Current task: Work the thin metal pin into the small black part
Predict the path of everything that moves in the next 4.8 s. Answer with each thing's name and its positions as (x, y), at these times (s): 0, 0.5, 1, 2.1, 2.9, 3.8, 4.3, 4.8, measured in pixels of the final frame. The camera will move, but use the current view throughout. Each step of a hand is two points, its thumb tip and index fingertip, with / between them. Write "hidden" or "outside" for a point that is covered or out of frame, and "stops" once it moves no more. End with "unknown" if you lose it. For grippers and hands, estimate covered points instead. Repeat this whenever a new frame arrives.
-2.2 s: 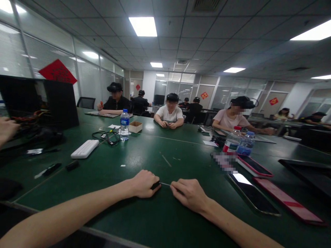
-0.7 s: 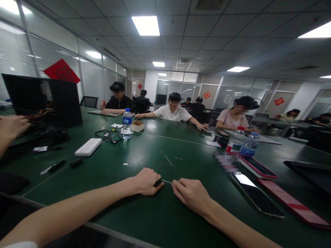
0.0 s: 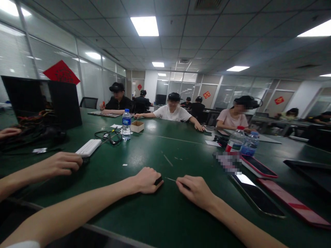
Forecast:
thin metal pin tool with dark handle: (174, 180) (170, 182) (170, 182) (168, 189) (170, 181) (159, 209) (169, 187) (169, 187)
left hand: (162, 182)/(156, 182) (162, 183)/(156, 183) (163, 184)/(156, 184) (164, 182)/(157, 181) (164, 182)/(157, 181) (164, 181)/(157, 180) (163, 182)/(161, 178) (163, 184)/(163, 182)
right hand: (179, 183)/(176, 183) (174, 185)/(172, 184) (174, 186)/(172, 185) (175, 193)/(173, 192) (174, 184)/(173, 182) (168, 208)/(168, 207) (174, 190)/(173, 190) (173, 189)/(171, 190)

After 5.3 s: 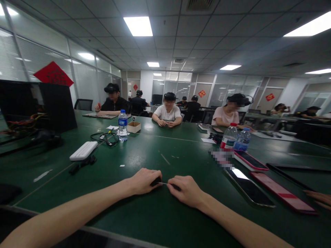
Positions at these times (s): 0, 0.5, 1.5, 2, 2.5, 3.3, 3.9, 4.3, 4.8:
left hand: (161, 185)/(160, 180) (160, 185)/(161, 175) (161, 184)/(159, 173) (162, 183)/(158, 176) (160, 184)/(157, 177) (161, 184)/(159, 178) (161, 183)/(159, 180) (162, 185)/(158, 181) (163, 188)/(156, 184)

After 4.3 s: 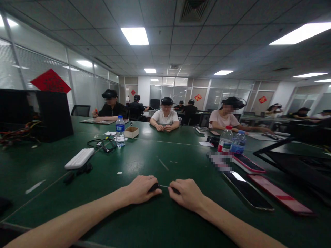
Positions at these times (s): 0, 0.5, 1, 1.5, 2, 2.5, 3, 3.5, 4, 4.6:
thin metal pin tool with dark handle: (167, 187) (166, 187) (167, 187) (166, 187) (166, 193) (170, 184) (167, 188) (165, 187) (156, 207) (166, 186)
right hand: (170, 188)/(170, 190) (170, 188)/(171, 191) (170, 188)/(172, 190) (170, 189)/(170, 191) (168, 197)/(167, 199) (175, 186)/(174, 187) (171, 190)/(170, 191) (170, 190)/(169, 190) (164, 207)/(164, 208) (170, 188)/(168, 189)

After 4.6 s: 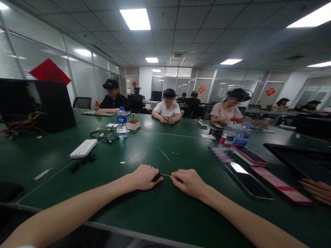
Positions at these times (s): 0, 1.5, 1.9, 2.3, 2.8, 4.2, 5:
left hand: (163, 179)/(155, 177) (162, 178)/(154, 177) (162, 178)/(155, 177) (162, 179)/(155, 177) (162, 179)/(155, 178) (153, 181)/(160, 175) (157, 179)/(162, 174)

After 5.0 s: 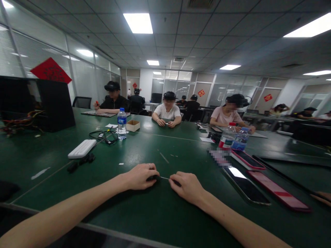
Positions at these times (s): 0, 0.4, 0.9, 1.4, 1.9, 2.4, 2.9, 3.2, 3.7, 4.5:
small black part: (153, 178) (153, 176) (154, 177) (156, 178) (157, 177) (156, 176) (156, 175) (155, 174) (154, 169) (155, 172)
thin metal pin tool with dark handle: (167, 179) (168, 178) (169, 178) (170, 179) (170, 179) (168, 179) (167, 178) (169, 178) (172, 172) (168, 175)
left hand: (155, 181)/(160, 176) (154, 179)/(161, 173) (156, 181)/(162, 174) (157, 182)/(163, 174) (158, 180)/(162, 174) (158, 179)/(162, 174) (159, 179)/(161, 174) (159, 178)/(161, 173) (156, 173)/(159, 167) (158, 175)/(161, 170)

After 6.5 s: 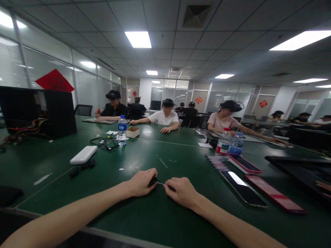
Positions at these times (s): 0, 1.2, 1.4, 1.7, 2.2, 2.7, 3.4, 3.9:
thin metal pin tool with dark handle: (163, 184) (163, 183) (163, 184) (163, 183) (162, 184) (154, 207) (163, 185) (159, 193)
left hand: (155, 185)/(156, 179) (157, 185)/(152, 185) stops
right hand: (166, 187)/(166, 189) (166, 185)/(168, 189) (166, 186)/(168, 189) (167, 186)/(168, 189) (167, 187)/(168, 189) (161, 207)/(160, 207) (167, 187)/(166, 187) (164, 196)/(164, 197)

